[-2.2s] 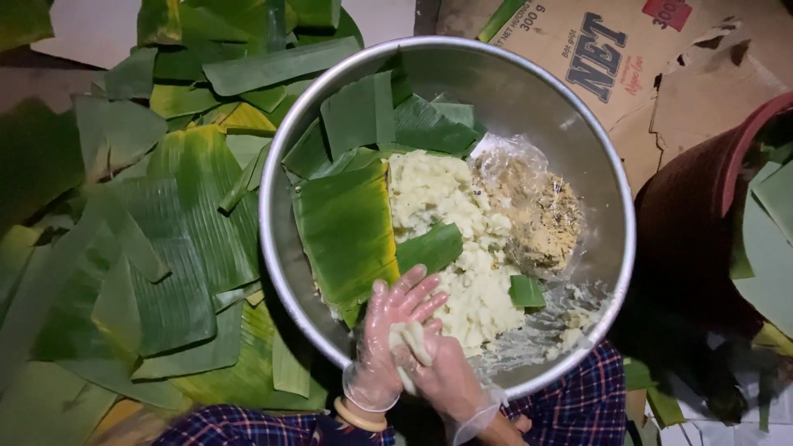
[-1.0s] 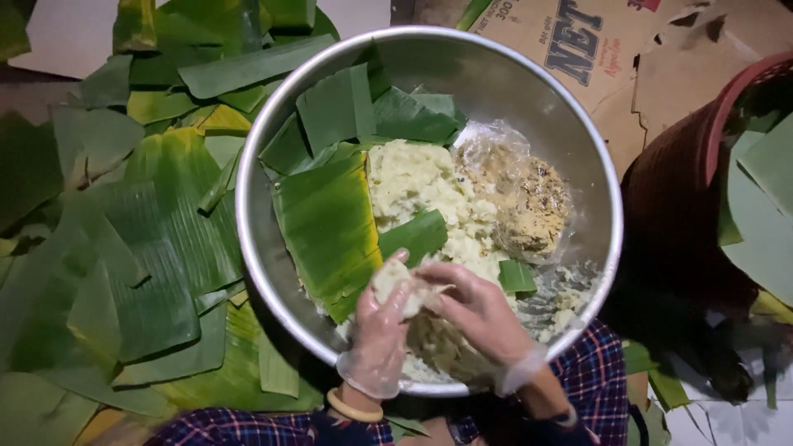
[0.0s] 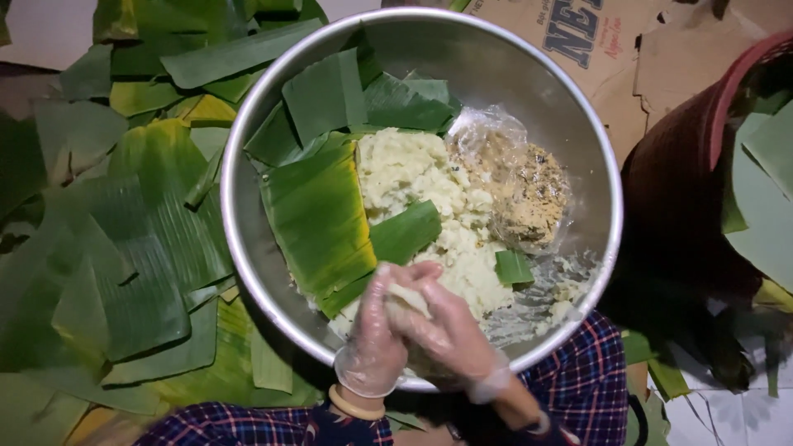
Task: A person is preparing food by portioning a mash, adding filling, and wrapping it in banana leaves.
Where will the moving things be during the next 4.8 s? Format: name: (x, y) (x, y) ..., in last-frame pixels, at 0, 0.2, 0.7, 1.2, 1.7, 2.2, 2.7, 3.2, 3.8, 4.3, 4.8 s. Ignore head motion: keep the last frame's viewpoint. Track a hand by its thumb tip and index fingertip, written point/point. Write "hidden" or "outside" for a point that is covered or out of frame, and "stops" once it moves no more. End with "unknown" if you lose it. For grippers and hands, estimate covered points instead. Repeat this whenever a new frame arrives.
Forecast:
portion of pale mash: (408, 301) (405, 308) (414, 302) (409, 303) (403, 289) (413, 290) (407, 288) (395, 282) (385, 277) (398, 277) (394, 286)
pinch of tan crumbly filling: hidden hidden hidden hidden hidden hidden hidden (511, 161) (460, 215) (399, 278) hidden
left hand: (435, 318)/(388, 265) (391, 273)/(415, 253) (385, 267)/(422, 265) (396, 274)/(428, 266) (406, 289)/(419, 277) (410, 282)/(410, 265) (407, 292)/(409, 268) (399, 273)/(401, 251) (346, 264)/(387, 244) (375, 267)/(394, 233) (380, 275)/(388, 233)
right hand: (397, 312)/(386, 272) (410, 332)/(390, 284) (405, 315)/(396, 279) (400, 321)/(395, 269) (487, 236)/(487, 195) (456, 248)/(452, 207) (504, 179)/(494, 152) (505, 175)/(500, 162) (403, 288)/(385, 271) (406, 270)/(419, 207) (398, 281)/(398, 228)

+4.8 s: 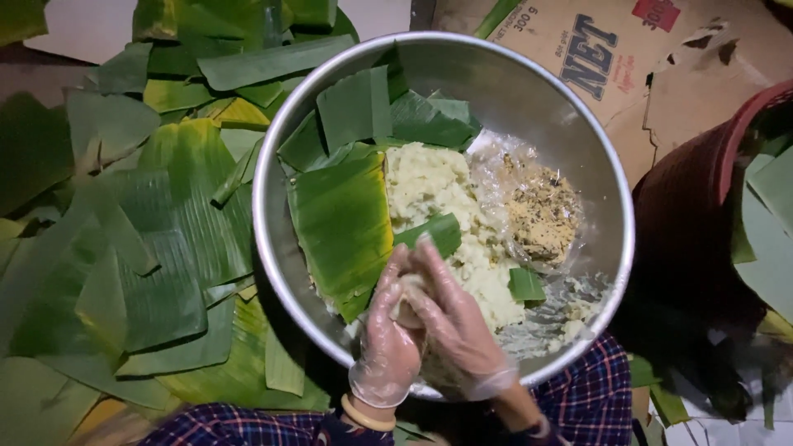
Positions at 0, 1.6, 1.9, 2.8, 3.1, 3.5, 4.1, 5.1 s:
portion of pale mash: (410, 301) hidden (404, 310) (375, 307) (450, 328) (455, 323) (468, 314) (460, 316)
green banana leaf piece: (429, 237) (429, 237) (429, 237) (429, 237) (429, 237) (429, 237) (425, 242) (401, 247)
left hand: (397, 289)/(405, 248) (389, 306)/(402, 256) (375, 282)/(401, 266) (377, 299)/(381, 285) (441, 305)/(441, 262) (388, 267)/(369, 244) (405, 269)/(401, 267) (388, 272)/(379, 250)
right hand: (414, 296)/(417, 244) (406, 319)/(402, 247) (427, 276)/(413, 242) (455, 311)/(459, 265) (457, 321)/(441, 287) (452, 304)/(439, 291) (475, 297)/(458, 284) (473, 294)/(458, 276)

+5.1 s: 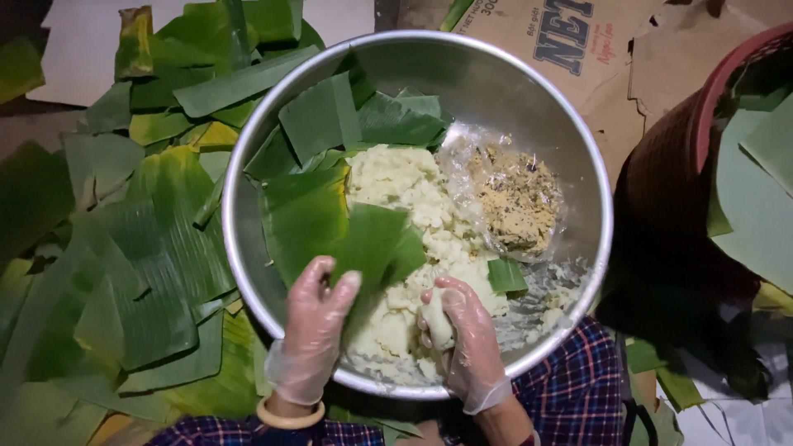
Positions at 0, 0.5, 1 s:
green banana leaf piece: (373, 253) (366, 270) (377, 271)
left hand: (360, 280)/(353, 258) (360, 320)/(365, 290) (378, 311)/(359, 277)
right hand: (449, 294)/(435, 277) (379, 293)/(371, 249) (379, 331)/(373, 283)

